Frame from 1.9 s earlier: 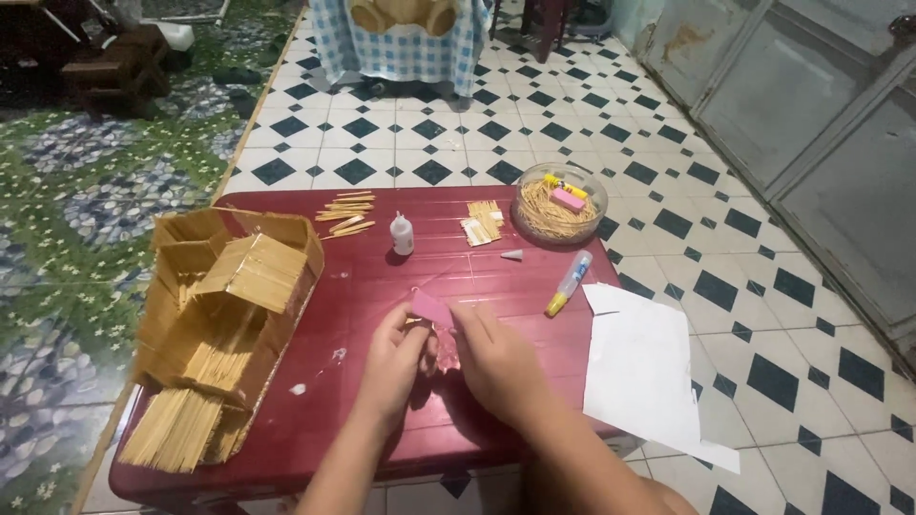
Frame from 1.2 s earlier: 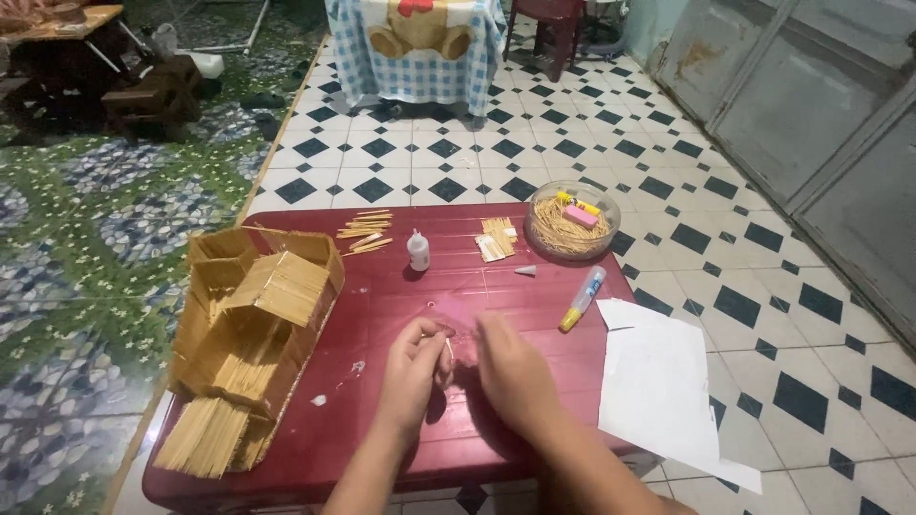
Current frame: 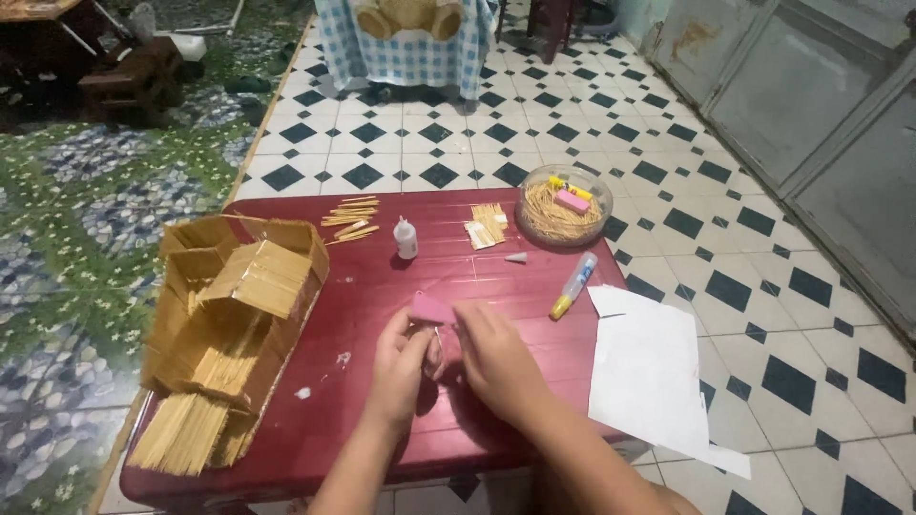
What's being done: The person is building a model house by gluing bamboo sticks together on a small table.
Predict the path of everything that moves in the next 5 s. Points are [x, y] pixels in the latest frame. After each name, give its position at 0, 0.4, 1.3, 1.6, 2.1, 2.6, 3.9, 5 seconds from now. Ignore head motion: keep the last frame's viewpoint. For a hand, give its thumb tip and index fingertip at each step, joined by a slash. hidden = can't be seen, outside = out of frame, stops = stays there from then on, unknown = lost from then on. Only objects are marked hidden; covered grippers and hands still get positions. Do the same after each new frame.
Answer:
pink sanding block: [431, 308] [454, 287] [441, 302] [452, 294] [454, 294] [452, 293] [443, 300] [437, 308]
left hand: [428, 334]/[441, 312] [426, 327]/[434, 325] [425, 327]/[435, 325] [426, 326]/[437, 322] [440, 337]/[452, 326] [447, 341]/[450, 342] [429, 322]/[445, 320] [434, 338]/[444, 318]
right hand: [457, 336]/[449, 310] [474, 320]/[470, 295] [464, 330]/[459, 307] [474, 325]/[468, 296] [473, 323]/[462, 304] [469, 323]/[456, 303] [463, 327]/[452, 307] [466, 338]/[453, 311]

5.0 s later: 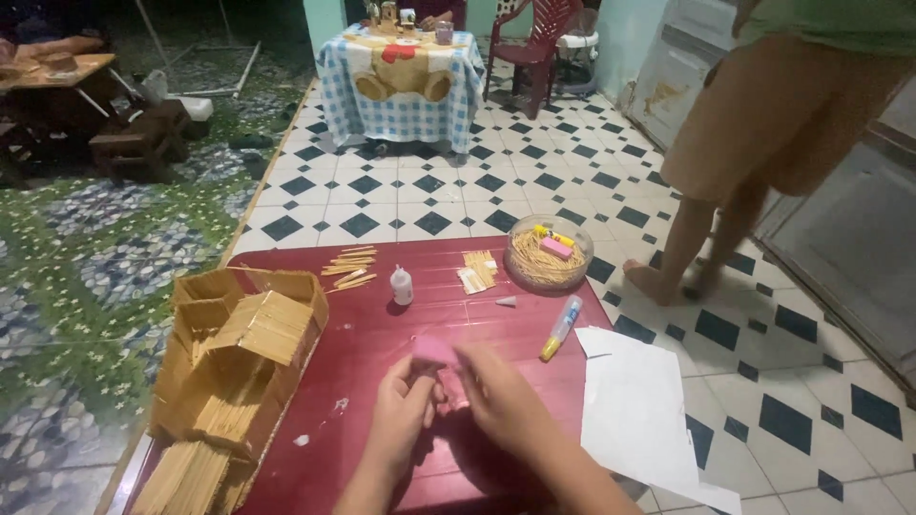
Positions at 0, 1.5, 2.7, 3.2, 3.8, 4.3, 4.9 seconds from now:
pink sanding block: [434, 349] [440, 334] [447, 330] [433, 346] [428, 363] [463, 321] [444, 338]
right hand: [462, 378]/[449, 352] [463, 368]/[453, 331] [467, 360]/[466, 330] [459, 374]/[451, 341] [453, 385]/[441, 356] [483, 355]/[478, 322] [467, 370]/[466, 346]

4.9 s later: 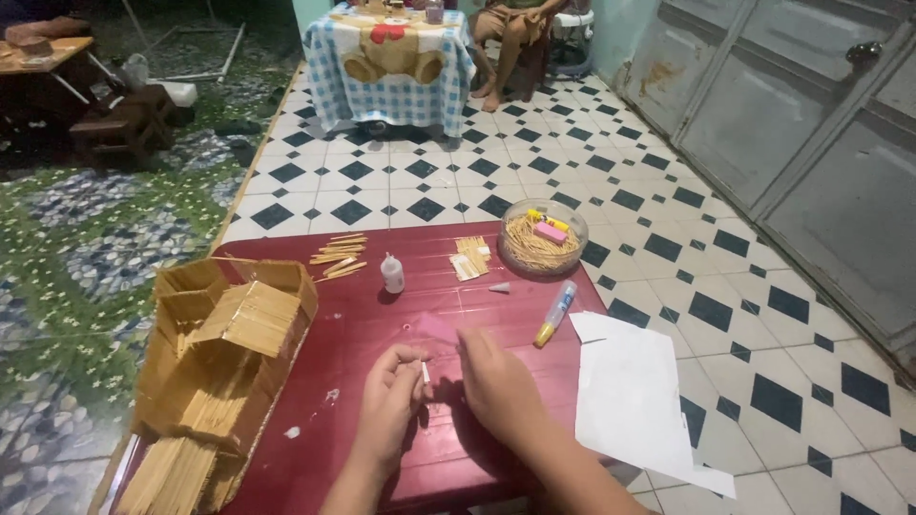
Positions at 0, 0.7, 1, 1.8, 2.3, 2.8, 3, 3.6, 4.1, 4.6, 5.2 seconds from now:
pink sanding block: [437, 328] [436, 327] [432, 328] [422, 341] [438, 325] [430, 330] [429, 331] [421, 346] [443, 320] [431, 330] [435, 333]
right hand: [460, 359]/[459, 336] [458, 359]/[453, 337] [456, 359]/[448, 335] [448, 371]/[437, 343] [458, 359]/[455, 329] [453, 363]/[446, 332] [454, 365]/[446, 334] [449, 380]/[441, 342] [464, 351]/[461, 328] [457, 361]/[450, 339] [451, 355]/[442, 331]

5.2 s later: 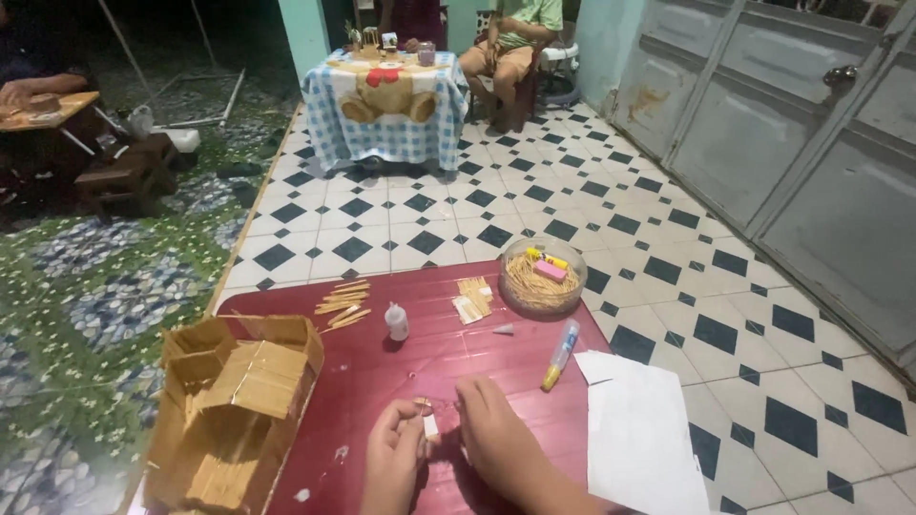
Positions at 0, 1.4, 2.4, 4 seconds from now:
pink sanding block: [444, 391] [409, 370] [419, 364] hidden
left hand: [417, 421]/[426, 413] [413, 403]/[417, 387] [405, 404]/[410, 399] unknown
right hand: [461, 413]/[451, 388] [429, 387]/[417, 356] [435, 385]/[431, 351] unknown

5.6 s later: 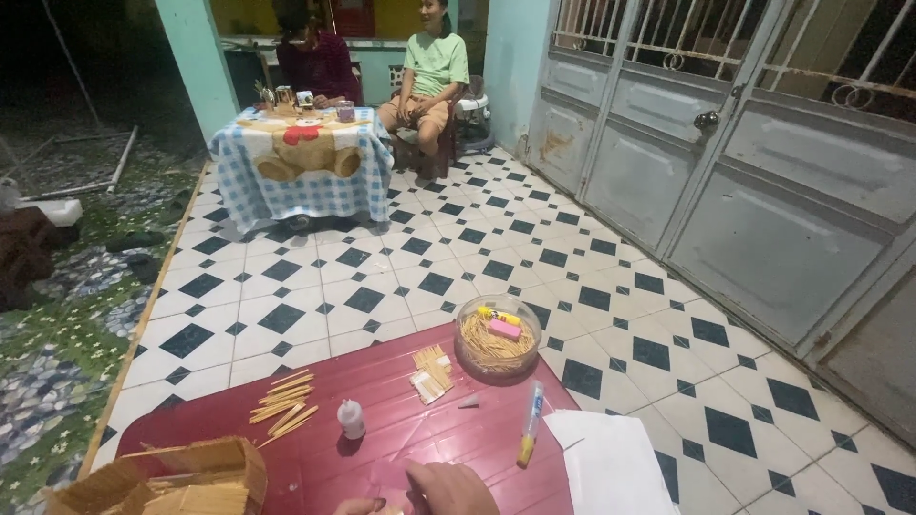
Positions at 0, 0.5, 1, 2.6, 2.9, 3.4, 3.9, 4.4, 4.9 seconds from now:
pink sanding block: [389, 475] [383, 482] [380, 489] [390, 487] [402, 460] [388, 480] [376, 483] [370, 504] [386, 501]
right hand: [408, 500]/[404, 468] [404, 499]/[402, 470] [406, 500]/[397, 473] [409, 506]/[403, 478] [414, 477]/[412, 461] [410, 503]/[405, 479] [401, 501]/[392, 465] outside/[387, 487] outside/[397, 488]

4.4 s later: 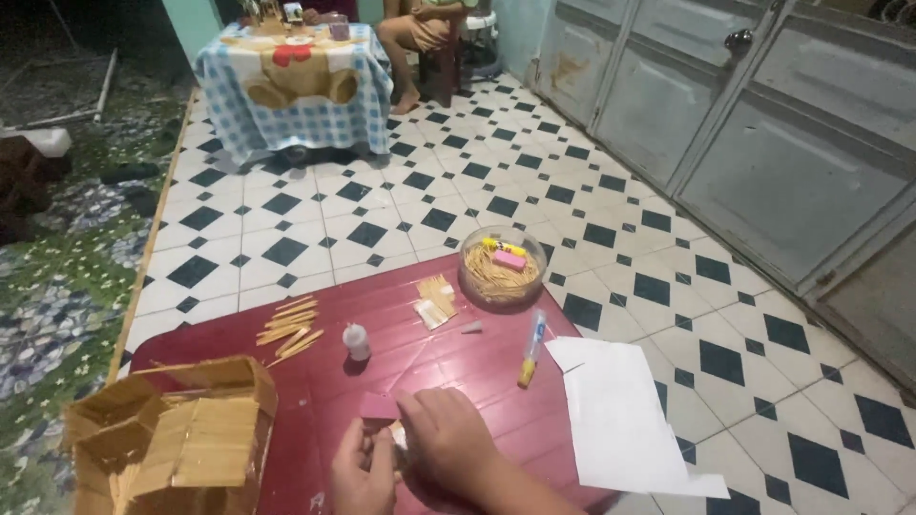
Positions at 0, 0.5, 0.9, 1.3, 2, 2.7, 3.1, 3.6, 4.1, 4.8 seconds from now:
pink sanding block: [378, 408] [393, 406] [395, 396] [373, 414] [405, 379] [383, 398] [405, 380] [409, 374] [408, 374] [390, 404]
left hand: [387, 439]/[391, 421] [383, 437]/[391, 423] [373, 435]/[384, 418] [382, 436]/[392, 427] [364, 430]/[378, 415] [369, 427]/[382, 416] stops
right hand: [398, 439]/[394, 394] [411, 429]/[404, 396] [414, 417]/[407, 386] [403, 424]/[389, 392] [423, 411]/[422, 373] [407, 415]/[398, 388] [423, 400]/[419, 370] [424, 389]/[419, 363] [429, 393]/[417, 365] [411, 411]/[392, 389]

